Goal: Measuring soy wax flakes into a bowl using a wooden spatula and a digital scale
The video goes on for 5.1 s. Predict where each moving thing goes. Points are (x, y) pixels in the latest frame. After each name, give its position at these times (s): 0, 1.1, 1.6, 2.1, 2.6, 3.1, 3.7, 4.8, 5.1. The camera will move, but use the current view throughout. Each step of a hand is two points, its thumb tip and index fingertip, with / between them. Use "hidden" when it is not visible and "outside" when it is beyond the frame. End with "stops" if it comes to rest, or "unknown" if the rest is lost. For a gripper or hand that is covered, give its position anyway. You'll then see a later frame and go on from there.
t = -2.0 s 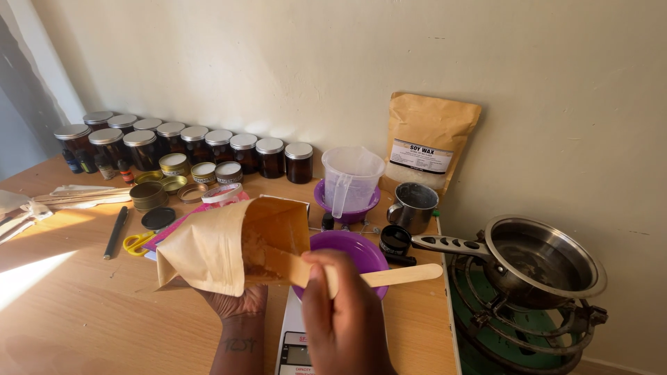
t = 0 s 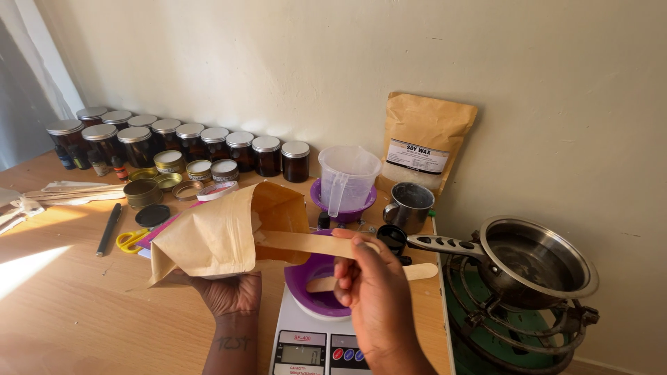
flat wooden spatula: (311, 244) (418, 237) (398, 263) (389, 254) (383, 242) (391, 242) (409, 240) (287, 250) (290, 242)
left hand: (174, 269)/(203, 217) (175, 268)/(194, 229) (175, 267)/(195, 228) (175, 266)/(196, 228) (175, 267)/(197, 228) (176, 267)/(196, 228) (177, 267)/(196, 228) (185, 264)/(216, 219) (186, 262)/(214, 222)
right hand: (356, 242)/(338, 235) (487, 238)/(457, 228) (446, 256)/(426, 251) (416, 227)/(411, 243) (422, 213)/(413, 238) (431, 219)/(425, 244) (466, 227)/(447, 233) (309, 235)/(290, 243) (319, 230)/(295, 232)

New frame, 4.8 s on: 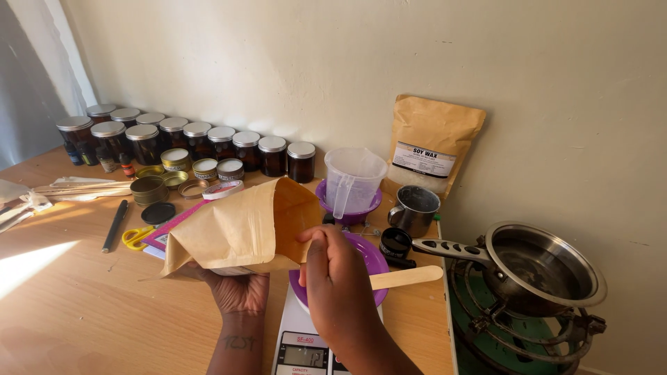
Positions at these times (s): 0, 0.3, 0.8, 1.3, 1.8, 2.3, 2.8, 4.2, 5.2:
flat wooden spatula: (294, 250) (296, 242) (305, 243) (307, 235) (361, 238) (414, 238) (405, 260) (336, 250) (311, 252)
left hand: (190, 262)/(221, 218) (191, 260)/(219, 220) (192, 261)/(223, 219) (187, 265)/(215, 219) (183, 263)/(206, 224) (182, 265)/(206, 224) (185, 262)/(208, 224) (185, 261)/(215, 215) (194, 259)/(223, 218)
right hand: (316, 236)/(297, 243) (326, 230)/(301, 232) (335, 241)/(311, 230) (357, 236)/(331, 228) (427, 239)/(395, 229) (485, 247)/(451, 235) (463, 268)/(431, 255) (384, 251)/(361, 244) (326, 243)/(319, 248)

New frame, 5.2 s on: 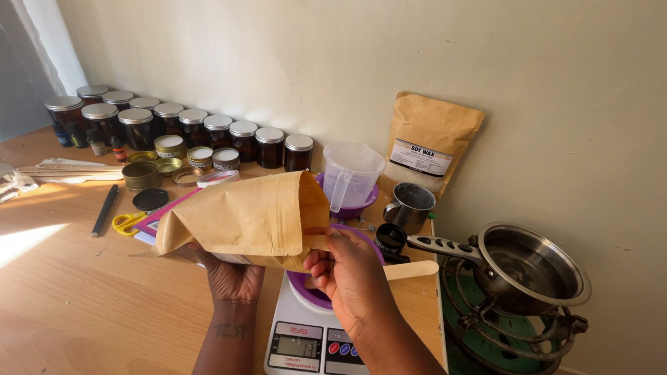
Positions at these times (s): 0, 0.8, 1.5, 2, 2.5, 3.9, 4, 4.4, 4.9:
open brown paper pouch: (245, 219) (235, 214) (235, 210) (234, 209) (235, 209) (236, 209) (237, 208) (238, 209) hidden
flat wooden spatula: (311, 242) (306, 238) (357, 229) (397, 232) (399, 256) (378, 257) (379, 259) (421, 221) (293, 250)
left hand: (191, 244)/(222, 205) (180, 250)/(212, 207) (182, 247)/(205, 211) stops
right hand: (326, 233)/(319, 238) (347, 237)/(325, 229) (417, 232)/(388, 224) (462, 236)/(430, 229) (454, 247)/(426, 243) (405, 272)/(391, 269) (403, 272)/(389, 268) (474, 236)/(453, 224) (327, 262)/(306, 249)

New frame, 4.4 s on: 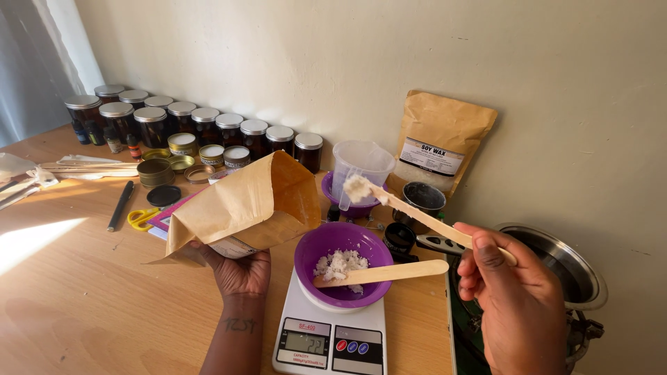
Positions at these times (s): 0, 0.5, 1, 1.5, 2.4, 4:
flat wooden spatula: (429, 221) (299, 248) (296, 243) (339, 251) (309, 253) (361, 242)
right hand: (483, 237)/(462, 225) (333, 260)/(312, 248) (318, 260)/(313, 257) (371, 234)/(360, 242) (321, 241)/(312, 247) (419, 249)/(402, 252)

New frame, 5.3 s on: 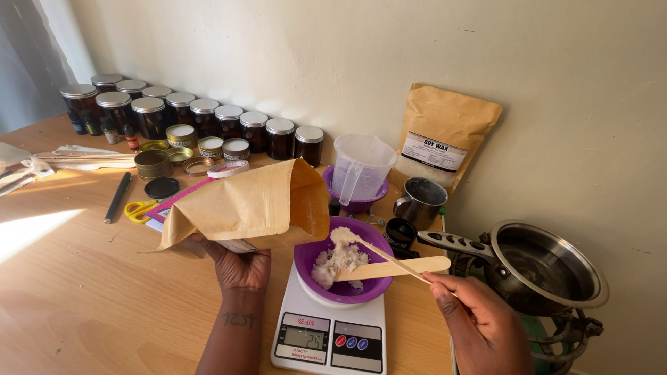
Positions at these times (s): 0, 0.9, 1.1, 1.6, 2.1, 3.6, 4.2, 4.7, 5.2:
flat wooden spatula: (391, 259) (365, 244) (331, 257) (333, 239) (325, 231) (310, 250) (302, 252) (306, 239) (341, 236)
right hand: (440, 290)/(426, 274) (417, 264)/(402, 259) (354, 252)/(345, 254) (359, 227)/(348, 236) (342, 222)/(335, 233) (326, 241)/(317, 267) (322, 248)/(310, 270) (327, 243)/(317, 263) (386, 250)/(375, 271)

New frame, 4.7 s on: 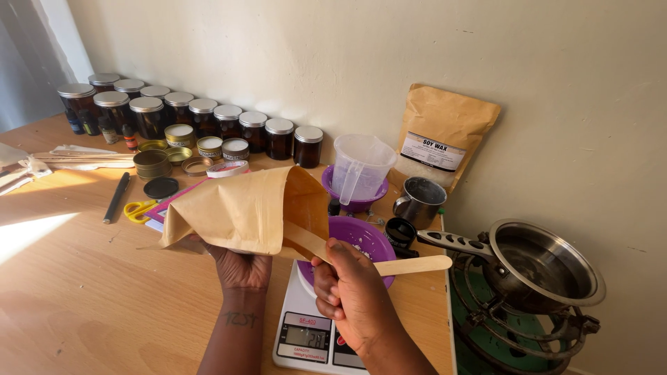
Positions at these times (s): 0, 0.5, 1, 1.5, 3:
flat wooden spatula: (307, 241) (343, 237) (414, 241) (404, 255) (393, 257)
right hand: (329, 244)/(319, 264) (389, 251)/(377, 272) (483, 256)/(473, 285) (452, 270)/(446, 293) (437, 279)/(425, 266)

